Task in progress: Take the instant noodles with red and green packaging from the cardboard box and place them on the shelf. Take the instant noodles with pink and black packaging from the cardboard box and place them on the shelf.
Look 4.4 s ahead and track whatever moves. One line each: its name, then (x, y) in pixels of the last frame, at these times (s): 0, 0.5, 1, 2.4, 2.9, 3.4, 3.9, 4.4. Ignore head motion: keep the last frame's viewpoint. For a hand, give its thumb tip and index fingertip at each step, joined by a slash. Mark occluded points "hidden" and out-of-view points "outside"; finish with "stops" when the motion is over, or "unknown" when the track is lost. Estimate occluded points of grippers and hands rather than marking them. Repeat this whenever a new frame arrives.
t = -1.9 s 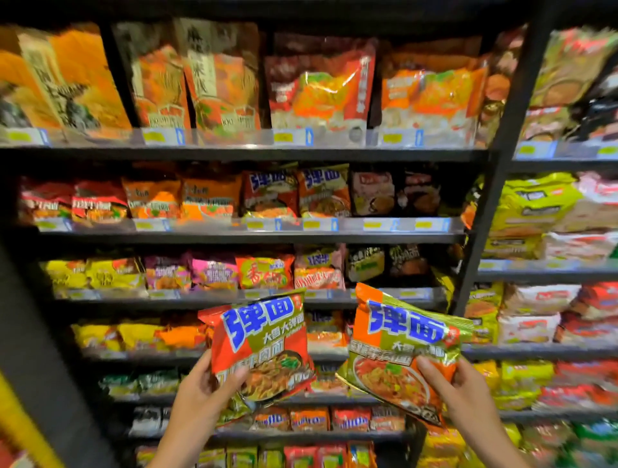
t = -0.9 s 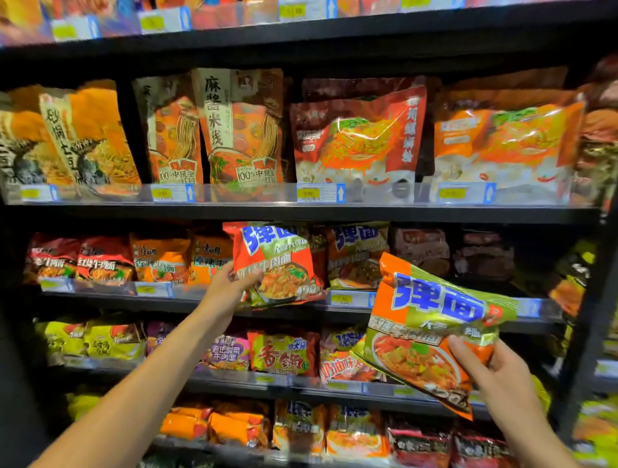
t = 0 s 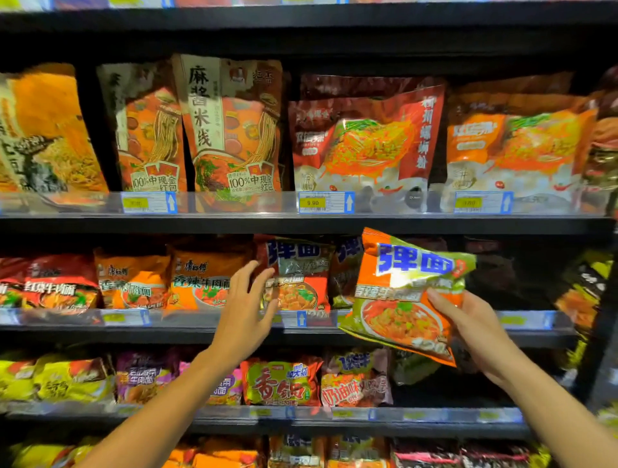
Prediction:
orange and green noodle packet: (406, 294) (375, 266) (363, 276) stops
left hand: (276, 300)/(271, 273) (293, 342)/(297, 308) (308, 345)/(312, 310) outside outside outside outside outside
right hand: (427, 293)/(422, 290) (396, 256)/(401, 269) (387, 274)/(412, 281) unknown

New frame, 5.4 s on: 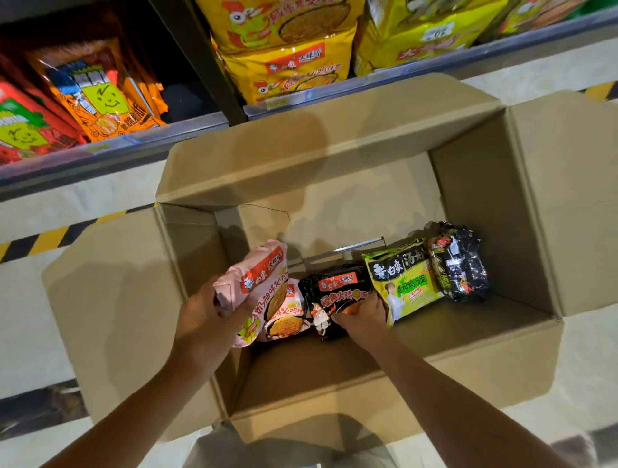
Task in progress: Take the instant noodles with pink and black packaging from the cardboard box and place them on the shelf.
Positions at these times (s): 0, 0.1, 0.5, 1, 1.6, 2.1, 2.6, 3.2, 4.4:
pink noodle packet: (253, 290) (252, 290) (242, 285) (239, 285) (179, 301) hidden hidden hidden hidden
black noodle packet with red label: (338, 298) (338, 298) (336, 299) (323, 304) (333, 295) hidden hidden hidden hidden
left hand: (257, 299)/(244, 281) (257, 299)/(245, 279) (243, 296)/(233, 274) (241, 296)/(231, 275) (176, 315)/(160, 288) unknown
right hand: (330, 314)/(370, 292) (333, 306)/(379, 292) (329, 310)/(378, 295) (329, 317)/(356, 299) (342, 311)/(362, 305) unknown

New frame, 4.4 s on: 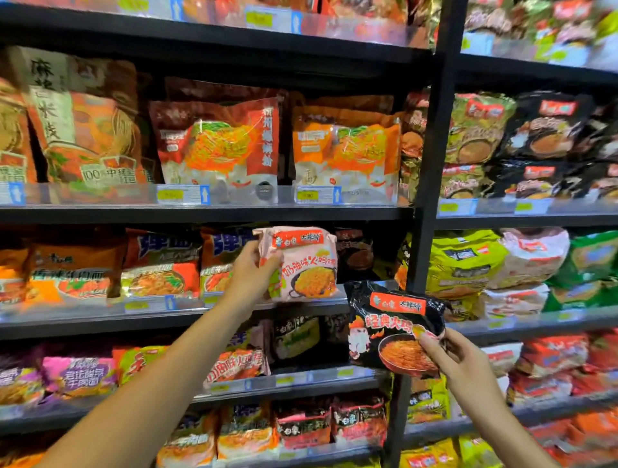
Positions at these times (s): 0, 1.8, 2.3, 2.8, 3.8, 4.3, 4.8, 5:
black noodle packet with red label: (395, 329) hidden hidden (353, 256) (353, 256) hidden hidden hidden

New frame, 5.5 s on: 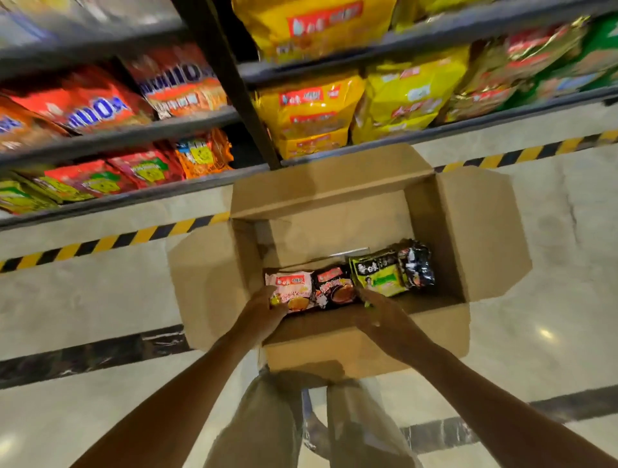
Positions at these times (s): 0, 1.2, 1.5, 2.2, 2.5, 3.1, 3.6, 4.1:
pink noodle packet: (291, 290) (299, 293) (289, 282) (280, 269) (277, 272) (200, 248) hidden hidden
black noodle packet with red label: (334, 287) (334, 287) (334, 287) (328, 290) (320, 287) (333, 227) hidden hidden
left hand: (294, 304)/(281, 284) (291, 293)/(275, 290) (285, 288)/(278, 285) (277, 276)/(274, 267) (274, 279)/(272, 270) (195, 262)/(188, 243) unknown
right hand: (351, 316)/(358, 291) (339, 301)/(340, 280) (336, 299)/(336, 276) (343, 283)/(341, 266) (327, 284)/(328, 266) (341, 235)/(350, 209) unknown

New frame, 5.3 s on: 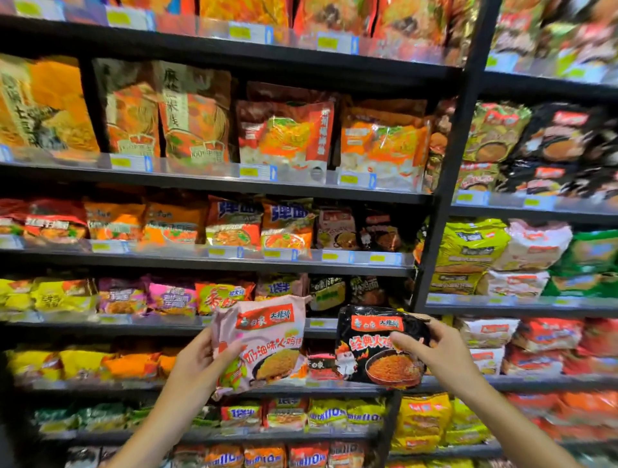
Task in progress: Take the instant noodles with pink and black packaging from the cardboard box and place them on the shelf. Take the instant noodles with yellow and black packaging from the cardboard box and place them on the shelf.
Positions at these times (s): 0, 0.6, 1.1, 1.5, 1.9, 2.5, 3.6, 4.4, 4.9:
pink noodle packet: (260, 342) (325, 268) (342, 221) (346, 230) (343, 231) (343, 231) (343, 231) (343, 231) hidden
black noodle packet with red label: (381, 346) (398, 314) (401, 281) (397, 267) (391, 236) (378, 233) (388, 236) (388, 236) hidden
left hand: (243, 342)/(237, 321) (310, 266)/(310, 257) (331, 219)/(330, 219) (330, 230)/(329, 232) (330, 243)/(338, 223) (346, 264)/(344, 249) (359, 293)/(356, 275) outside outside
right hand: (396, 339)/(397, 323) (410, 308)/(413, 295) (413, 279)/(416, 269) (409, 263)/(411, 255) (401, 226)/(409, 220) (397, 233)/(397, 235) (387, 279)/(391, 261) outside outside

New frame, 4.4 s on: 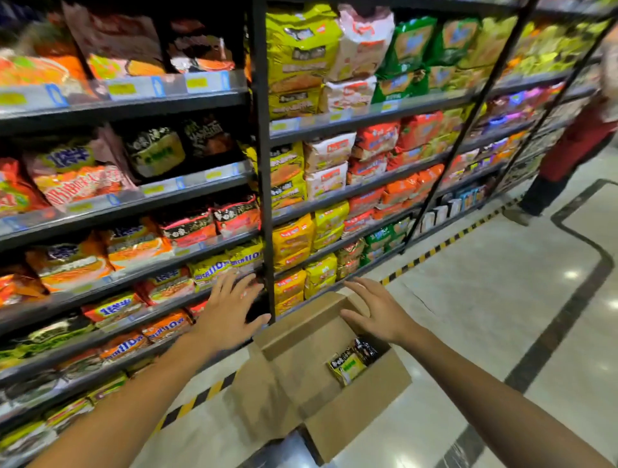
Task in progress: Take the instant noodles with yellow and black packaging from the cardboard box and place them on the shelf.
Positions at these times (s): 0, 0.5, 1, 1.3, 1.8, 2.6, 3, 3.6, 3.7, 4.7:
yellow-green and black noodle packet: (347, 366) (347, 366) (347, 366) (347, 366) (347, 366) (346, 365) (346, 363) (344, 365) (342, 363) (304, 270)
black noodle packet with green label: (365, 349) (365, 349) (365, 349) (365, 349) (365, 349) (362, 347) (363, 341) (363, 344) (362, 342) (369, 266)
left hand: (271, 312)/(261, 287) (391, 349)/(373, 325) (371, 332)/(355, 327) (360, 331)/(343, 338) (341, 365)/(338, 365) (343, 374)/(336, 372) (347, 372)/(340, 373) (346, 366)/(340, 366) (343, 365)/(337, 363) (305, 278)/(297, 278)
right hand: (343, 309)/(345, 281) (469, 340)/(459, 320) (427, 325)/(425, 315) (402, 325)/(403, 316) (367, 345)/(371, 336) (357, 357)/(366, 356) (367, 345)/(370, 347) (367, 342)/(368, 337) (367, 339)/(366, 335) (377, 253)/(377, 261)

